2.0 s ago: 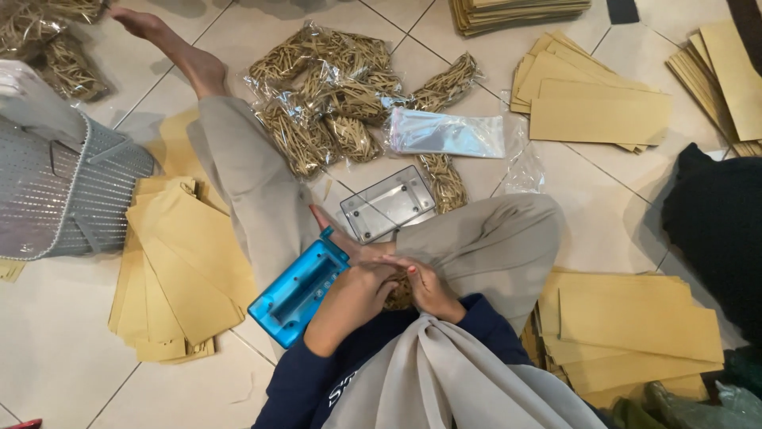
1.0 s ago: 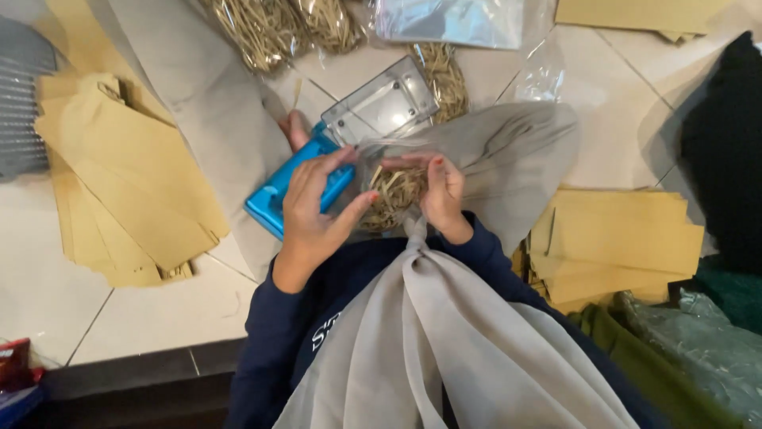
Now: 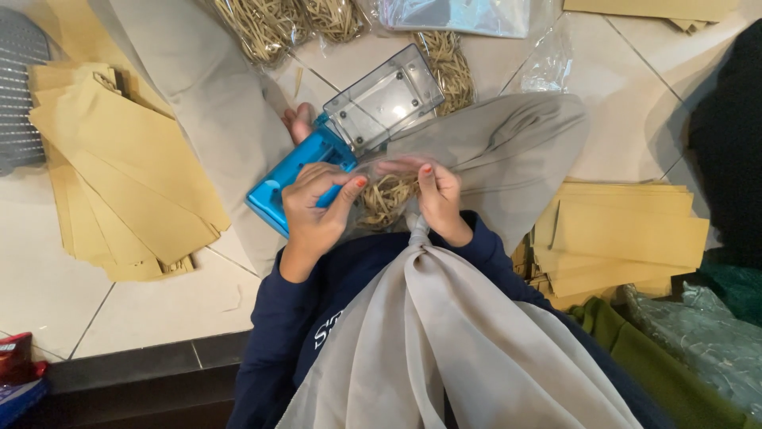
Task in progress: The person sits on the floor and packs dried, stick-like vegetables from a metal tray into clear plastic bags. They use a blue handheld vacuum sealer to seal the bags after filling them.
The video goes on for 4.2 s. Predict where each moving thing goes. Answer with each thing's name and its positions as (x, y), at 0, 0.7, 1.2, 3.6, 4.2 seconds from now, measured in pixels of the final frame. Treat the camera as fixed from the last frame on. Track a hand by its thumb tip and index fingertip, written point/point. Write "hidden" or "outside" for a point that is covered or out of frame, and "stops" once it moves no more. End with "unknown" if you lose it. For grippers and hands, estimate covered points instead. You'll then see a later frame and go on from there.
left hand: (360, 176)/(358, 184) (363, 179)/(354, 193) (358, 170)/(346, 166) unknown
right hand: (425, 167)/(393, 158) (450, 168)/(416, 163) (427, 163)/(409, 156) (414, 158)/(410, 129) (406, 171)/(403, 161)

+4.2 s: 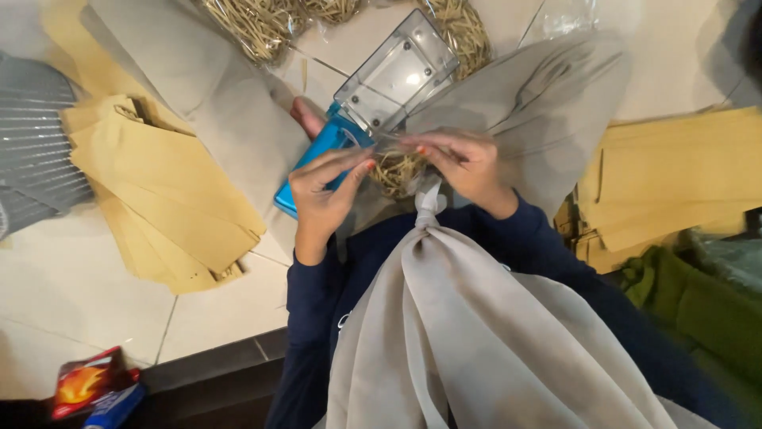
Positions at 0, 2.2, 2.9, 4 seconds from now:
blue handheld sealer: (321, 161) (331, 162) (366, 195) (357, 210)
left hand: (370, 159)/(370, 154) (354, 197)/(314, 144) (340, 189)/(315, 165) (17, 149)/outside
right hand: (413, 146)/(408, 136) (445, 44)/(439, 41) (435, 54)/(427, 53) (447, 40)/(438, 36)

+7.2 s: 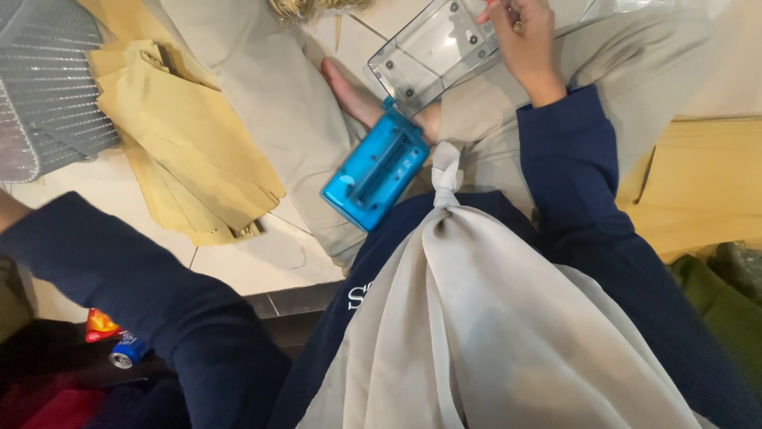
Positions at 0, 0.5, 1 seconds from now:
blue handheld sealer: (375, 169) (375, 169) (393, 160)
right hand: outside/(483, 13) outside outside

